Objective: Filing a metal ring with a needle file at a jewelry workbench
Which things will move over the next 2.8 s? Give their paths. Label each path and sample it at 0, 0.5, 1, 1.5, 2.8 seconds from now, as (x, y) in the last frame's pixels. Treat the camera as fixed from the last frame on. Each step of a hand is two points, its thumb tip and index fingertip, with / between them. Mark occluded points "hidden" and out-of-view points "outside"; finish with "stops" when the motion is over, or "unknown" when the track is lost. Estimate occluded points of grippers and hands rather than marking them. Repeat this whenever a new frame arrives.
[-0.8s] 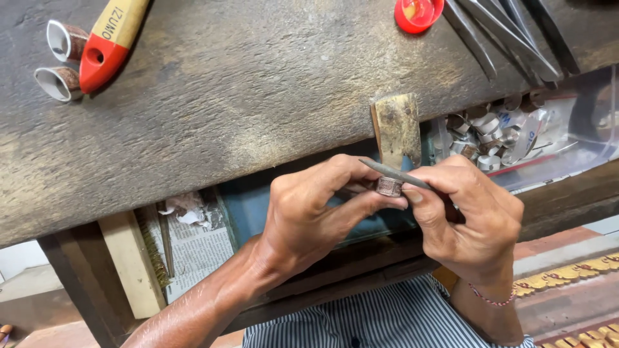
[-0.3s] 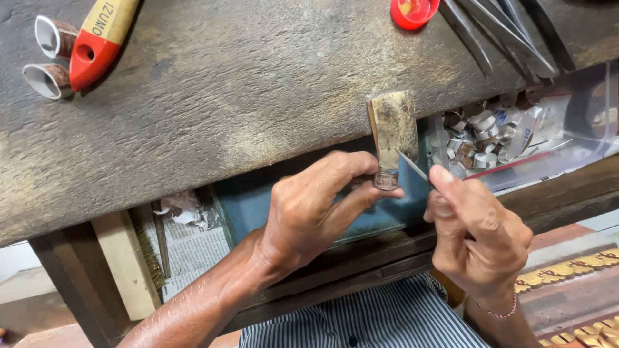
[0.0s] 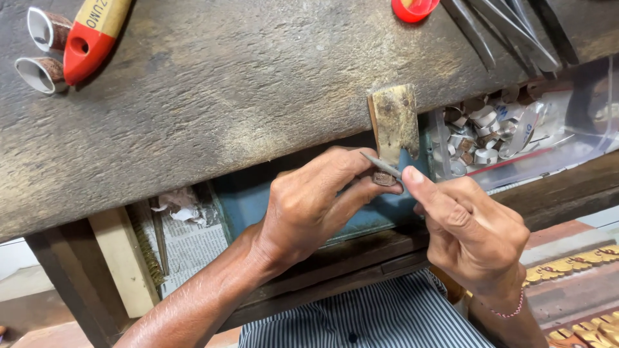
gray steel needle file: (395, 172) (405, 171) (396, 181) (395, 180) (406, 180)
right hand: (434, 194)/(412, 176) (441, 200)/(424, 177) (444, 203)/(416, 185) (446, 197)/(413, 183) (456, 201)/(427, 185)

